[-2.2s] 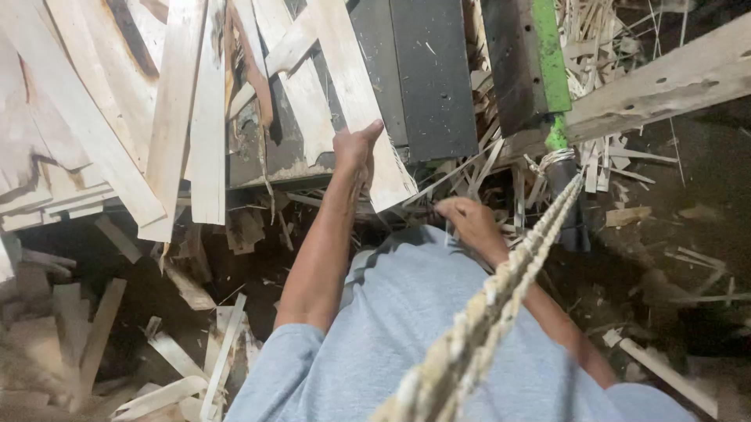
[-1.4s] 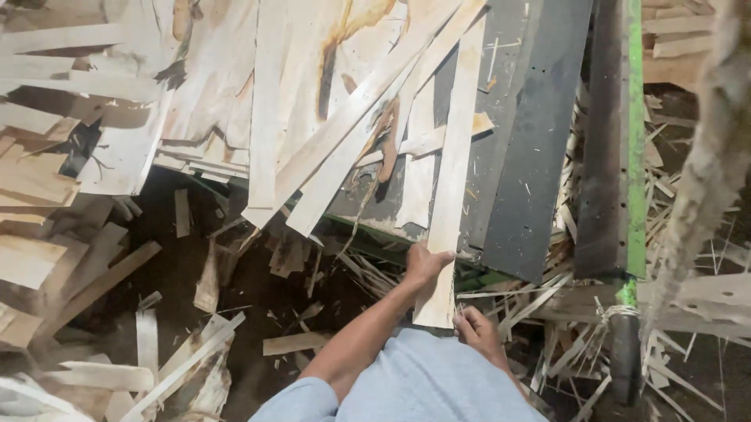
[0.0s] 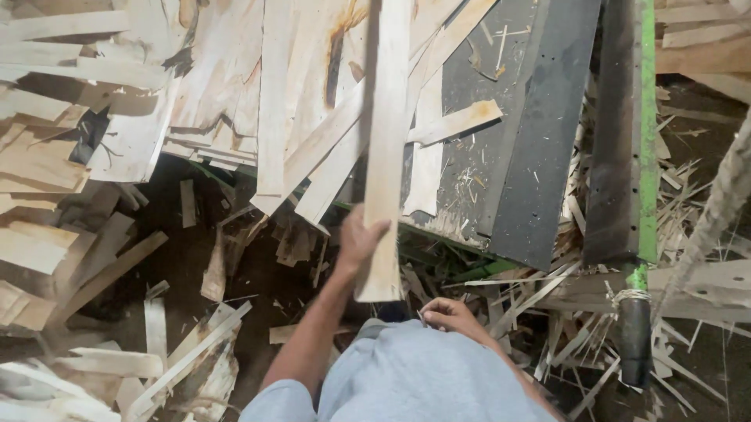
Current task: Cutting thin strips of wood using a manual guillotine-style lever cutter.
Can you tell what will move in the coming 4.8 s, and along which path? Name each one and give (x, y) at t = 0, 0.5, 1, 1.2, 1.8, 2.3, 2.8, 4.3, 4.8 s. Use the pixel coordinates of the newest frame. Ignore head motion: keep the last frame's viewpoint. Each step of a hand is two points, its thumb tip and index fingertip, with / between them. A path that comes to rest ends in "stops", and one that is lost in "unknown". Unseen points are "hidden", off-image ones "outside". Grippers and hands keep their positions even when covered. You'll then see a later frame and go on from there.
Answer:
green lever cutter blade with black handle: (636, 152) (636, 152) (636, 152) (636, 152) (636, 152) (636, 152) (636, 152) (616, 203) (641, 201)
long pale wood strip: (387, 135) (302, 129) stops
tan wood strip with split end: (334, 129) (334, 129) (388, 78) (386, 103) (437, 152) (462, 201) (494, 187) (404, 139) (422, 168)
left hand: (388, 222)/(381, 208) (298, 183)/(291, 153) (291, 187)/(295, 186) (337, 182)/(326, 176) (425, 245)/(428, 234) (459, 248)/(458, 236) (480, 192)/(474, 195) (407, 147)/(394, 146) (445, 181)/(439, 181)
right hand: (426, 314)/(424, 315) (427, 312)/(423, 309) (430, 323)/(427, 319) (425, 317)/(422, 313) (430, 284)/(423, 269) (448, 302)/(449, 281) (486, 335)/(482, 320) (603, 315)/(578, 310) (596, 331)/(602, 313)

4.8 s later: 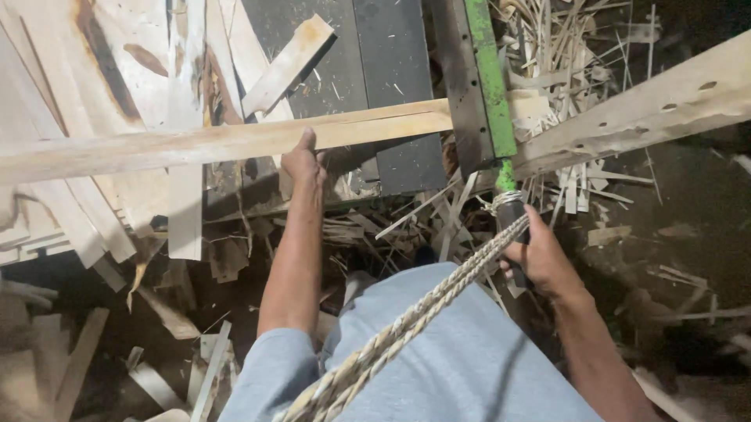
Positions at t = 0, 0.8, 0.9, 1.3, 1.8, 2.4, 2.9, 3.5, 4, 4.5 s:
green lever cutter blade with black handle: (483, 82) (466, 98) (471, 96) (474, 76) (482, 80) (484, 81) (466, 72) (467, 70) (473, 62) (432, 73)
tan wood strip with split end: (258, 141) (280, 150) (260, 152) (209, 142) (293, 138) (303, 120) (302, 124) (289, 122) (300, 127) (281, 134)
left hand: (307, 130)/(304, 131) (373, 129)/(367, 128) (360, 124)/(360, 125) (345, 157)/(340, 152) (344, 165)/(339, 169) (377, 139)/(377, 134) (384, 139)/(385, 137) (330, 123)/(332, 126) (355, 125)/(352, 123) (345, 126)/(335, 122)
right hand: (495, 242)/(501, 214) (473, 243)/(485, 228) (484, 247)/(494, 229) (523, 220)/(495, 210) (441, 225)/(439, 217) (522, 240)/(520, 221) (486, 246)/(499, 221) (481, 246)/(498, 220) (501, 247)/(529, 210) (459, 242)/(471, 230)

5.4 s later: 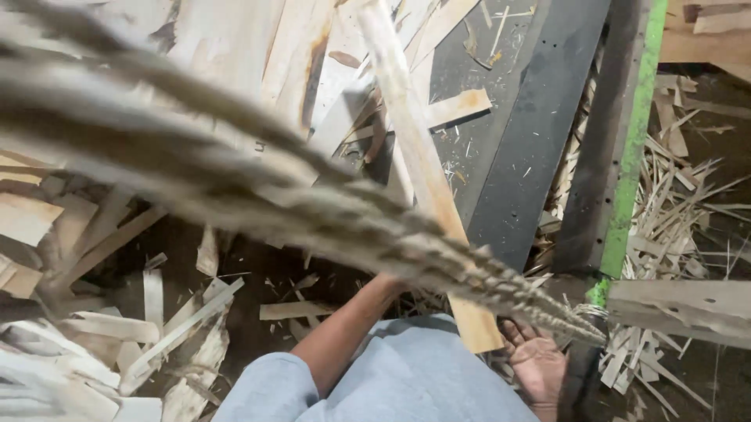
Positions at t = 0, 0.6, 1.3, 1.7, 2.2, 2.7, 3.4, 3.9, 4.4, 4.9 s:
tan wood strip with split end: (422, 164) (350, 107) (241, 43) stops
white wood strip with dark and orange stain: (346, 105) (346, 105) (346, 105) (346, 105) (346, 105) (397, 74) (455, 180) (464, 159) (464, 191) (479, 199)
wide wood sheet with brown edge mark: (293, 76) (293, 76) (306, 100) (296, 96) (293, 96) (302, 104) stops
left hand: (450, 246)/(452, 235) (340, 188)/(320, 146) (302, 201)/(271, 185) (293, 206)/(281, 182) (297, 192)/(294, 180) (320, 187)/(324, 184) (412, 174)/(431, 180) (443, 126)/(446, 121) (427, 121)/(408, 110) (448, 119)/(450, 123)
right hand: (565, 336)/(526, 315) (355, 233)/(360, 214) (353, 275)/(352, 262) (375, 293)/(376, 280) (378, 288)/(379, 279) (393, 239)/(394, 231) (467, 279)/(492, 261) (501, 335)/(517, 330) (525, 346)/(532, 329) (542, 382)/(549, 375)

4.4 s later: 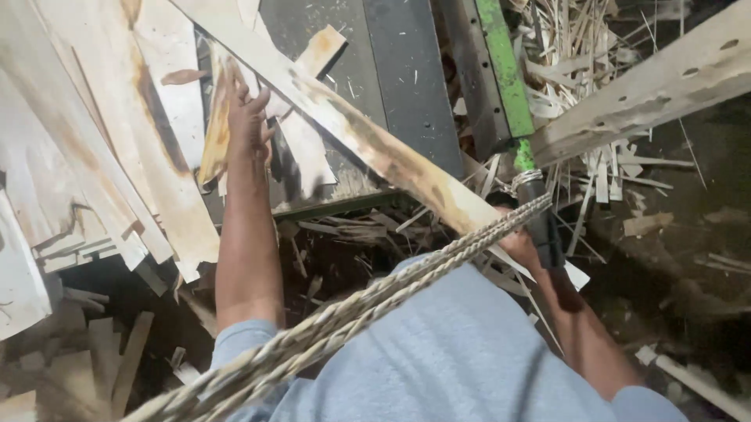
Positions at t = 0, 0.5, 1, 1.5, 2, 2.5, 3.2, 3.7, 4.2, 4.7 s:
green lever cutter blade with black handle: (498, 70) (498, 70) (498, 70) (498, 70) (498, 70) (498, 70) (498, 70) (507, 52) (490, 36) (490, 47)
white wood strip with dark and orange stain: (352, 129) (382, 121) (338, 103) (295, 168) (247, 141) outside stops
short white wood strip piece: hidden hidden hidden (385, 149) (402, 190) (422, 191) (363, 161) (387, 126) (362, 149) (403, 146)
left hand: (265, 89)/(248, 86) (288, 70)/(297, 70) (262, 124)/(268, 121) (322, 167)/(326, 163) (302, 151)/(311, 151) (287, 123)/(273, 93) (344, 190)/(339, 177) (359, 154)/(364, 129) (348, 184)/(342, 160) (384, 168)/(385, 143)
right hand: (491, 231)/(489, 211) (518, 253)/(523, 243) (468, 227)/(471, 230) (385, 163)/(371, 167) (408, 166)/(387, 172) (420, 179)/(412, 180) (487, 195)/(464, 192) (528, 217)/(549, 193) (513, 212)/(528, 196) (514, 211)/(531, 197)

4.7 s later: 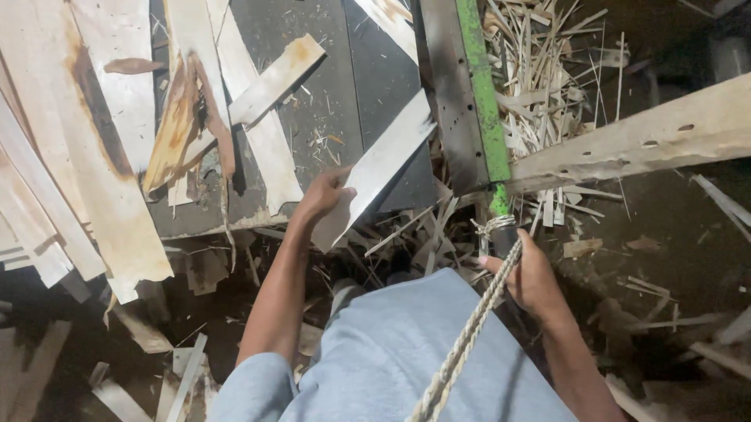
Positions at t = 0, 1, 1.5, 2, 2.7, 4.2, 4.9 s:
green lever cutter blade with black handle: (475, 94) (464, 88) (461, 105) (464, 90) (472, 62) (508, 102) (477, 101)
white wood strip with dark and orange stain: (387, 18) outside outside outside outside (223, 106) (223, 106)
short white wood strip piece: (375, 170) (390, 162) (390, 162) (390, 162) (390, 162) (386, 129) (377, 131)
left hand: (354, 192)/(358, 165) (414, 52)/(408, 31) (392, 40)/(352, 20) (400, 22)/outside (327, 56)/(322, 48) (342, 122)/(343, 120) (362, 154)/(357, 145)
right hand: (481, 259)/(497, 245) (475, 289)/(486, 265) (481, 293)/(494, 267) unknown

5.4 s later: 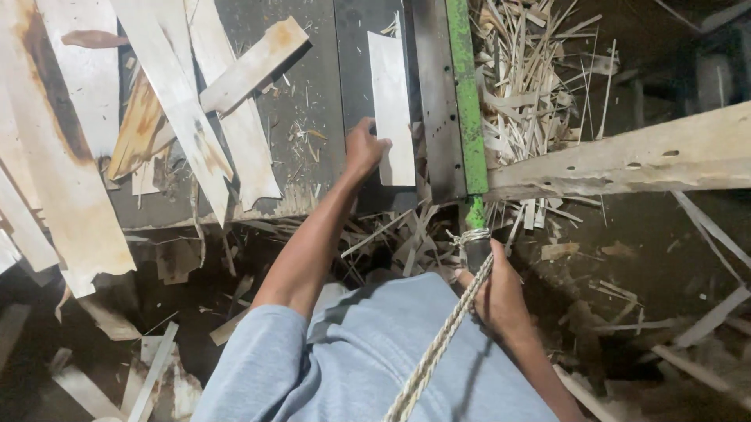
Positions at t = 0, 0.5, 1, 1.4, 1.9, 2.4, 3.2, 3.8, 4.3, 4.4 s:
green lever cutter blade with black handle: (460, 100) (458, 106) (425, 113) (437, 60) (477, 235) (428, 24) (438, 109) (432, 114) (421, 109) (407, 107)
white wood strip with dark and orange stain: (174, 94) (174, 94) (174, 94) (174, 94) (174, 94) (90, 61) (218, 176) (246, 137) (256, 125) (251, 128)
short white wood strip piece: (392, 109) (400, 102) (380, 115) (345, 143) (39, 55) outside stops
left hand: (388, 142)/(378, 125) (395, 133)/(384, 119) (368, 143)/(365, 130) (339, 190)/(331, 171) (61, 154)/(26, 150) (202, 164)/(173, 164) (262, 191)/(263, 182) (290, 135)/(291, 133) (308, 122)/(308, 121) (306, 121)/(308, 121)
right hand: (457, 270)/(476, 244) (457, 271)/(472, 246) (433, 259)/(445, 236) (429, 261)/(444, 246) (440, 265)/(465, 247) (465, 303)/(479, 303) (369, 271)/(366, 255) (433, 299)/(450, 256) (421, 274)/(437, 256) (411, 266)/(425, 255)

